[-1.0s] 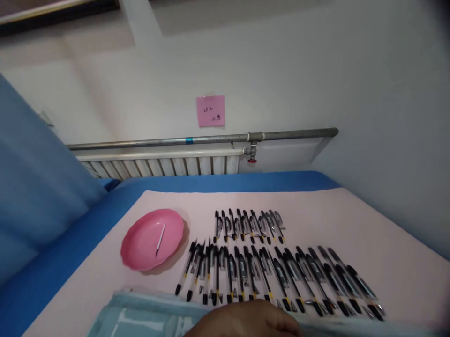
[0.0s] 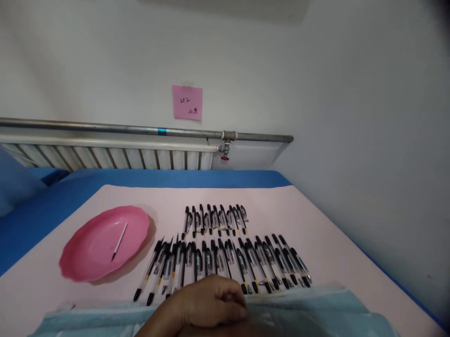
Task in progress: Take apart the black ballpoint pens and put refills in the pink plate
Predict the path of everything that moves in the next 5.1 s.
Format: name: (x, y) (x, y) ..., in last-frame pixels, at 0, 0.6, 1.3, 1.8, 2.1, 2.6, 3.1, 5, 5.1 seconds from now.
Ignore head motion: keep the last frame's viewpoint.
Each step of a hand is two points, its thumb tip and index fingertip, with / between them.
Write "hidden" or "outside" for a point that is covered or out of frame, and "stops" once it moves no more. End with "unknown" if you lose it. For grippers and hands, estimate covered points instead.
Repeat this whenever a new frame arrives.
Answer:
black ballpoint pen with clear barrel: (185, 223) (185, 223) (185, 223) (185, 223) (185, 223) (185, 223) (208, 212) (239, 224) (239, 224)
left hand: (245, 313)/(245, 315) (171, 225)/(146, 195) (179, 226)/(156, 199) (178, 227)/(157, 199) (180, 225)/(170, 205) (183, 227)/(179, 228) (202, 224)/(200, 228) (177, 218)/(170, 221) unknown

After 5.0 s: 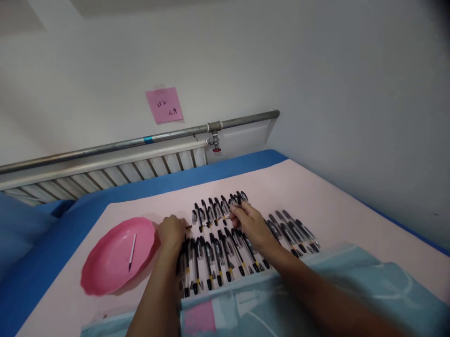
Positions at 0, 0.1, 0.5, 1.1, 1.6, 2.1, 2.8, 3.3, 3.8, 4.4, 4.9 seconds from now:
black ballpoint pen with clear barrel: (238, 210) (238, 210) (236, 211) (232, 216) (224, 225) (224, 225) (225, 223) (229, 220) (231, 217) (228, 222) (227, 222)
thin black pen refill: (187, 227) (187, 227) (186, 225) (183, 204) (194, 195) stops
right hand: (233, 206)/(232, 212) (232, 206)/(232, 213) (230, 209)/(233, 217) (224, 216)/(227, 223) (218, 226)/(218, 233) (217, 227)/(220, 235) (220, 224)/(225, 233) (223, 223)/(215, 219) (227, 219)/(219, 223) (224, 224)/(220, 231) (222, 223)/(221, 232)

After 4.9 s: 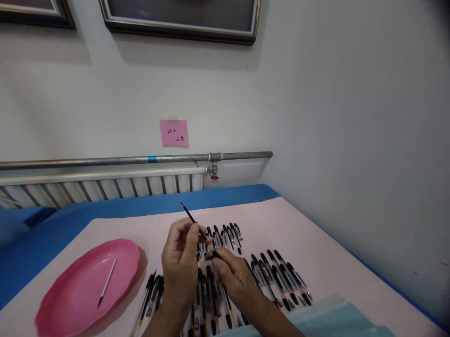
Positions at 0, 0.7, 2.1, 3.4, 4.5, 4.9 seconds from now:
black ballpoint pen with clear barrel: (219, 256) (220, 257) (222, 247) (224, 249) (211, 260) (217, 253)
small metal pen tip: hidden hidden hidden (181, 250) (200, 255) (208, 246)
left hand: (195, 226)/(196, 226) (195, 226)/(194, 226) (209, 228)/(208, 227) (175, 256)/(178, 254) (200, 256)/(201, 253) (209, 245)/(207, 242)
right hand: (215, 258)/(212, 268) (214, 255)/(208, 262) (220, 249)/(217, 259) (220, 249)/(218, 259) (210, 262)/(209, 267) (216, 256)/(213, 262)

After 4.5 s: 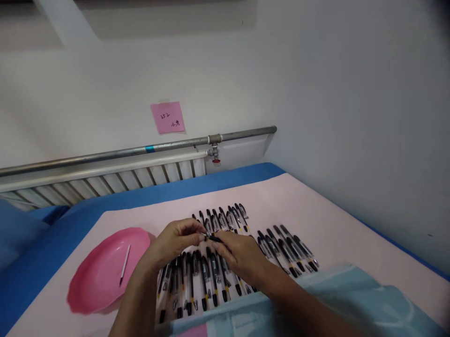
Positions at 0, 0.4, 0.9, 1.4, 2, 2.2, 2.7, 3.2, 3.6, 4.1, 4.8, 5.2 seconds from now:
black ballpoint pen with clear barrel: (217, 240) (222, 233) (238, 234) (232, 245) (226, 250) (225, 250) (225, 250) (224, 252) stops
small metal pen tip: (205, 237) (213, 228) (226, 228) hidden hidden hidden hidden hidden hidden hidden hidden hidden
left hand: (205, 237)/(206, 235) (213, 226)/(211, 224) (227, 225)/(224, 223) (223, 236)/(220, 236) (216, 238)/(217, 241) (215, 239)/(217, 241) (214, 242)/(213, 242) (213, 243)/(212, 248) stops
right hand: (216, 242)/(215, 246) (221, 236)/(219, 242) (240, 239)/(232, 238) (234, 249)/(232, 255) (227, 253)/(224, 257) (226, 254)/(224, 259) (226, 253)/(223, 257) (225, 255)/(223, 261) stops

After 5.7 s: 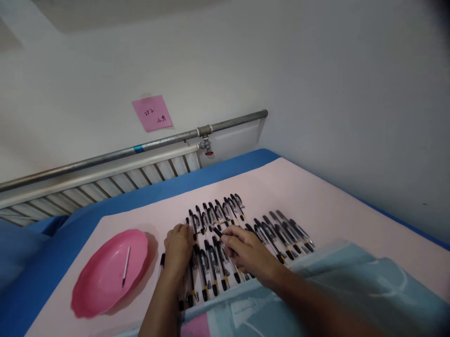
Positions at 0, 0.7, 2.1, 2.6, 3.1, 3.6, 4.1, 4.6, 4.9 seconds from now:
black ballpoint pen with clear barrel: (222, 236) (219, 239) (221, 242) (114, 240) (117, 263) (118, 275) stops
clear and black pen cap: (188, 224) (193, 226) (209, 234) hidden hidden hidden hidden hidden hidden
black ballpoint pen with clear barrel: hidden hidden (192, 223) (192, 223) (192, 223) (192, 220) (189, 219) (243, 217) (242, 220)
left hand: (189, 229)/(192, 230) (190, 220)/(188, 217) (216, 240)/(213, 241) (128, 237)/(126, 227) (113, 256)/(109, 259) (196, 229)/(193, 227) (187, 227)/(184, 224) (222, 231)/(222, 228) (191, 225)/(188, 226)
right hand: (223, 236)/(224, 242) (222, 240)/(222, 248) (226, 249)/(215, 232) (219, 245)/(214, 228) (220, 249)/(211, 240) (224, 246)/(214, 240) (223, 245)/(214, 240) (238, 213)/(235, 222) (235, 217)/(233, 224)

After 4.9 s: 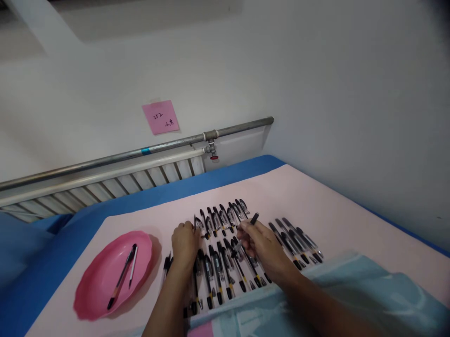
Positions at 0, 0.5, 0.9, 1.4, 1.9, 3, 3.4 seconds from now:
black ballpoint pen with clear barrel: (250, 227) (244, 231) (236, 238) (235, 241) (234, 241) (243, 240) (243, 242)
thin black pen refill: (195, 226) (187, 212) (206, 211) (206, 210) (206, 212) hidden hidden
left hand: (195, 229)/(192, 230) (191, 218)/(192, 220) (214, 217)/(214, 211) (215, 217)/(215, 212) (213, 217)/(213, 211) (195, 219)/(195, 217) (198, 233)/(201, 231)
right hand: (243, 223)/(240, 230) (236, 230)/(234, 238) (232, 243)/(226, 242) (232, 245)/(224, 240) (231, 246)/(224, 242) (234, 240)/(231, 241) (234, 240)/(232, 246)

